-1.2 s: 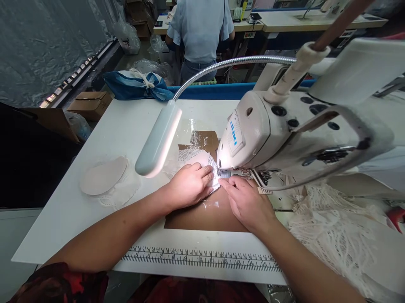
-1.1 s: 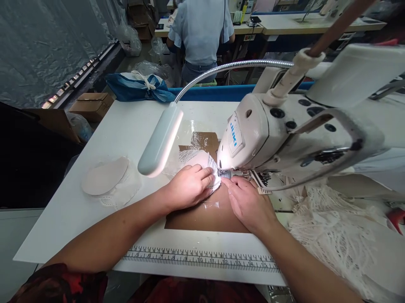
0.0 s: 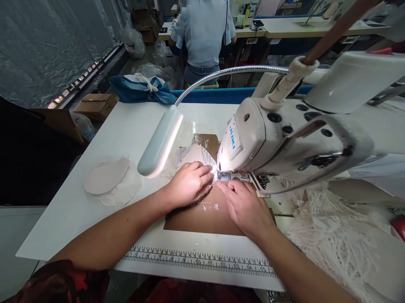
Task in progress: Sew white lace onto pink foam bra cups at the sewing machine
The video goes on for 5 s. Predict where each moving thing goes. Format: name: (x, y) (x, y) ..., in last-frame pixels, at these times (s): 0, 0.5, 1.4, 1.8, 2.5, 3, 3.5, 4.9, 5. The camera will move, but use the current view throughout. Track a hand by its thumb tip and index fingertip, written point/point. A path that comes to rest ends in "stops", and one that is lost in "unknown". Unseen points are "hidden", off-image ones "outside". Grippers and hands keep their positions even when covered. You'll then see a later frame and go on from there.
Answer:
pink foam bra cup with white lace: (197, 162) (194, 156) (180, 151) stops
pink foam bra cup with white lace: (108, 178) (108, 178) (179, 248) (205, 214) (206, 212) (199, 202) (196, 199) stops
left hand: (212, 185)/(214, 177) (202, 169)/(205, 161) (173, 228)/(173, 214) (202, 180)/(207, 179) (213, 201)/(217, 183) (209, 191)/(216, 179) (214, 206)/(216, 192) (211, 204)/(217, 193) (210, 204)/(218, 192)
right hand: (232, 194)/(218, 183) (227, 195)/(219, 186) (230, 198)/(221, 191) (223, 209)/(219, 210) (223, 198)/(218, 185) (224, 194)/(219, 182) (232, 198)/(218, 190) (231, 196)/(219, 195) (232, 198)/(220, 195)

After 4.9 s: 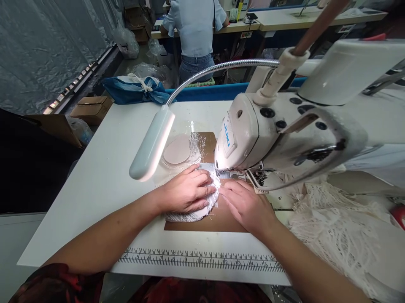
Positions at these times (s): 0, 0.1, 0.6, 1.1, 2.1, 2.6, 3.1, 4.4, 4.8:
pink foam bra cup with white lace: (195, 196) (195, 196) (194, 194) (195, 191) (197, 188) (198, 183) (197, 177) (196, 173) (196, 174)
left hand: (210, 202)/(216, 191) (210, 202)/(217, 190) (210, 196)/(216, 184) (212, 194)/(215, 186) (213, 188)/(219, 182) (212, 186)/(219, 178) (205, 186)/(215, 179) (209, 200)/(215, 189) (208, 203)/(214, 195)
right hand: (230, 194)/(219, 193) (231, 196)/(219, 193) (231, 190)/(218, 183) (230, 194)/(216, 187) (229, 190)/(218, 182) (231, 191)/(218, 182) (231, 194)/(216, 185) (232, 198)/(217, 193) (229, 205)/(216, 203)

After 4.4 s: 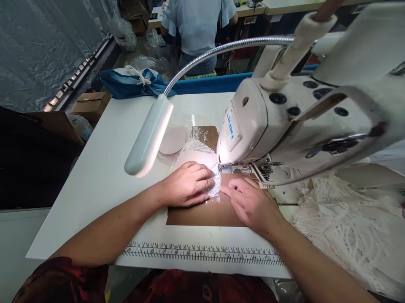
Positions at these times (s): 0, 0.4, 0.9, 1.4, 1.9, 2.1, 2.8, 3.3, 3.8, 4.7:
pink foam bra cup with white lace: (197, 168) (198, 169) (197, 170) (197, 168) (198, 167) (197, 167) (195, 163) (194, 160) (197, 182) (197, 181)
left hand: (211, 196)/(217, 184) (210, 198)/(216, 190) (210, 198)/(216, 194) (212, 197)/(218, 191) (214, 192)/(219, 181) (216, 192)/(221, 180) (212, 185)/(220, 176) (212, 180)/(218, 170) (211, 194)/(207, 177) (215, 196)/(220, 180)
right hand: (234, 194)/(219, 189) (231, 200)/(218, 199) (233, 201)/(219, 200) (231, 202)/(219, 199) (231, 202)/(220, 200) (232, 201)/(220, 200) (236, 190)/(220, 182) (238, 189)/(220, 177) (239, 190)/(226, 181) (237, 205)/(224, 203)

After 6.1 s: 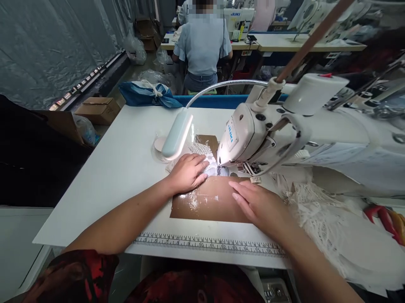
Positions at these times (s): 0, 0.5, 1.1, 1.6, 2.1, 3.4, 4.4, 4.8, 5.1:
pink foam bra cup with white lace: (164, 146) (164, 146) (164, 146) (164, 146) (164, 146) (164, 146) (164, 146) (164, 146) (183, 175)
pink foam bra cup with white lace: (192, 162) (195, 199) (194, 211) (194, 219) (195, 222) (206, 222) (202, 248) (201, 240) (200, 230)
small black thread snips: hidden (255, 204) (250, 203) (227, 197) (224, 200) (235, 203) (213, 208) (225, 193) (202, 230)
left hand: (207, 175)/(209, 164) (203, 214)/(211, 212) (205, 193)/(209, 176) (212, 196)/(215, 194) (216, 201)/(210, 205) (184, 195)/(185, 188) (212, 216)/(212, 217) (205, 206)/(194, 213) (189, 172)/(190, 159)
right hand: (238, 193)/(230, 184) (268, 212)/(253, 199) (253, 209)/(242, 198) (222, 199)/(217, 190) (216, 200)/(212, 196) (223, 202)/(221, 203) (211, 210)/(207, 208) (220, 198)/(218, 190) (215, 224)/(206, 227)

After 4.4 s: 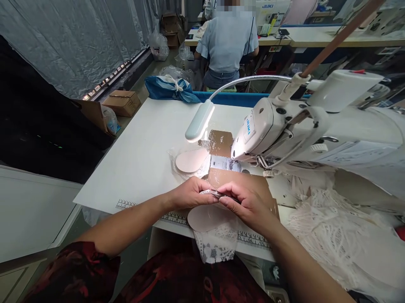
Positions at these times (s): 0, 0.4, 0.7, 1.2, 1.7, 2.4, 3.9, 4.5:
pink foam bra cup with white lace: (190, 161) (190, 161) (196, 164) (196, 189) (198, 195) (202, 201) stops
pink foam bra cup with white lace: (211, 220) (211, 213) (209, 211) (241, 224) stops
small black thread snips: (223, 195) (235, 184) (209, 215) (227, 185) (230, 182) (231, 187) (232, 179) (230, 185)
left hand: (221, 200)/(220, 203) (215, 192)/(204, 197) (202, 162)/(204, 151) (213, 173)/(210, 174) (218, 189)/(220, 178) (222, 189)/(217, 192) (219, 185)/(220, 184) (222, 186)/(223, 186)
right hand: (221, 196)/(217, 195) (230, 187)/(229, 182) (223, 212)/(214, 213) (218, 187)/(220, 189) (220, 183)/(217, 184) (224, 186)/(221, 186) (229, 180)/(224, 175) (224, 183)/(222, 183)

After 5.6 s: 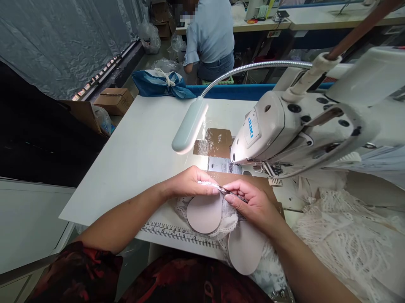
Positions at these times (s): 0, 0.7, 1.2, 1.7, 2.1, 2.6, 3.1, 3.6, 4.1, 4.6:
pink foam bra cup with white lace: (204, 211) (205, 213) (204, 214) (204, 214) (204, 215) (205, 216) (204, 220) (201, 221) (164, 172) (140, 145)
pink foam bra cup with white lace: (247, 247) (247, 247) (247, 247) (247, 247) (247, 247) (247, 247) (247, 247) (246, 250) (198, 206) (174, 144)
small black thread snips: (232, 194) (230, 194) (233, 190) (228, 193) (229, 196) (228, 191) (226, 192) (271, 229) (237, 210) (199, 204)
left hand: (220, 193)/(222, 190) (221, 195)/(221, 196) (221, 196)/(219, 198) (222, 197)/(222, 199) (223, 198)/(218, 203) (223, 198)/(225, 200) (224, 204)/(212, 206) (213, 198)/(211, 198) (166, 157)/(163, 160) (157, 157)/(155, 146)
right hand: (226, 194)/(222, 191) (225, 196)/(221, 193) (231, 190)/(227, 190) (227, 196)/(224, 194) (225, 197)/(223, 197) (226, 192)/(226, 194) (221, 190)/(221, 195) (257, 228)/(265, 237) (226, 206)/(215, 197) (204, 202)/(194, 197)

